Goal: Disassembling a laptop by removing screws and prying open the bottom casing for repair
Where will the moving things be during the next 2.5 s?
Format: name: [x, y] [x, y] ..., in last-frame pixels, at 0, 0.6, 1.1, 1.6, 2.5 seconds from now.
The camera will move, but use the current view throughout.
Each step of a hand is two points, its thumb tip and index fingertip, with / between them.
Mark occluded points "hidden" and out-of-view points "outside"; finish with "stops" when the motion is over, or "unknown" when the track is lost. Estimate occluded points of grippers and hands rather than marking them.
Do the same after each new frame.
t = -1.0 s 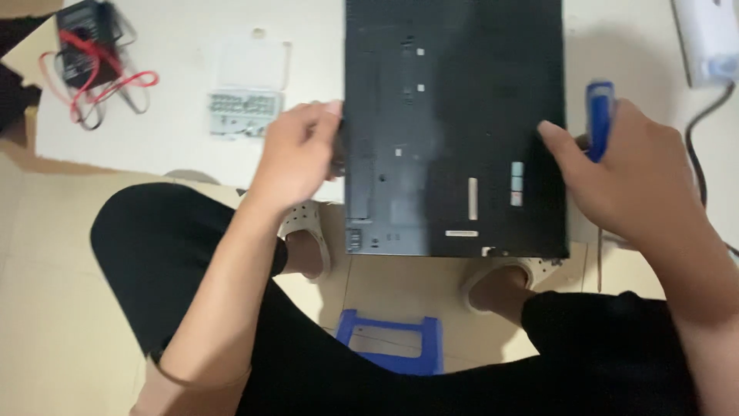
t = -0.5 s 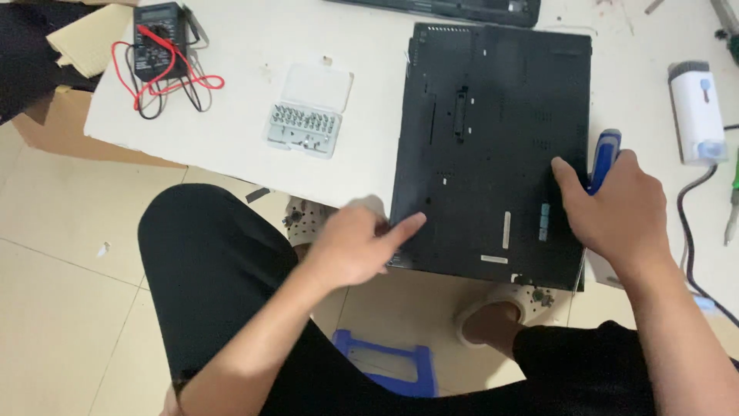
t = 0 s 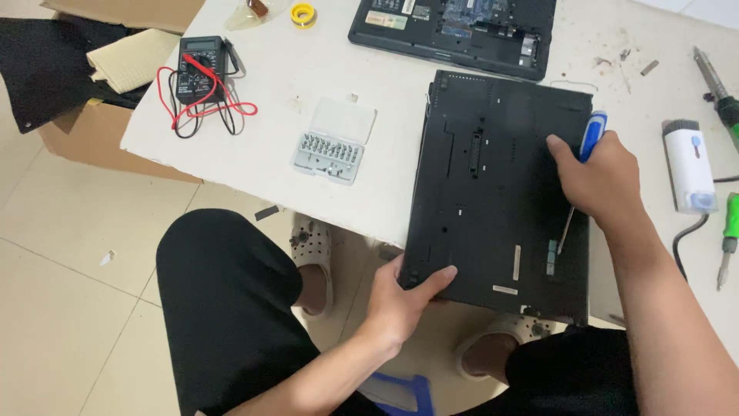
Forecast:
closed black laptop: [502, 194] [473, 205] [454, 199] [455, 199] [482, 206]
blue-handled screwdriver: [585, 154] [587, 128] [579, 133] [590, 137] [617, 143]
left hand: [451, 268]/[445, 261] [400, 267]/[395, 263] [377, 248]/[360, 215] [387, 243]/[378, 211] [362, 186]/[372, 186]
right hand: [553, 138]/[588, 157] [542, 118]/[581, 136] [539, 119]/[579, 147] [550, 120]/[590, 154] [568, 130]/[618, 163]

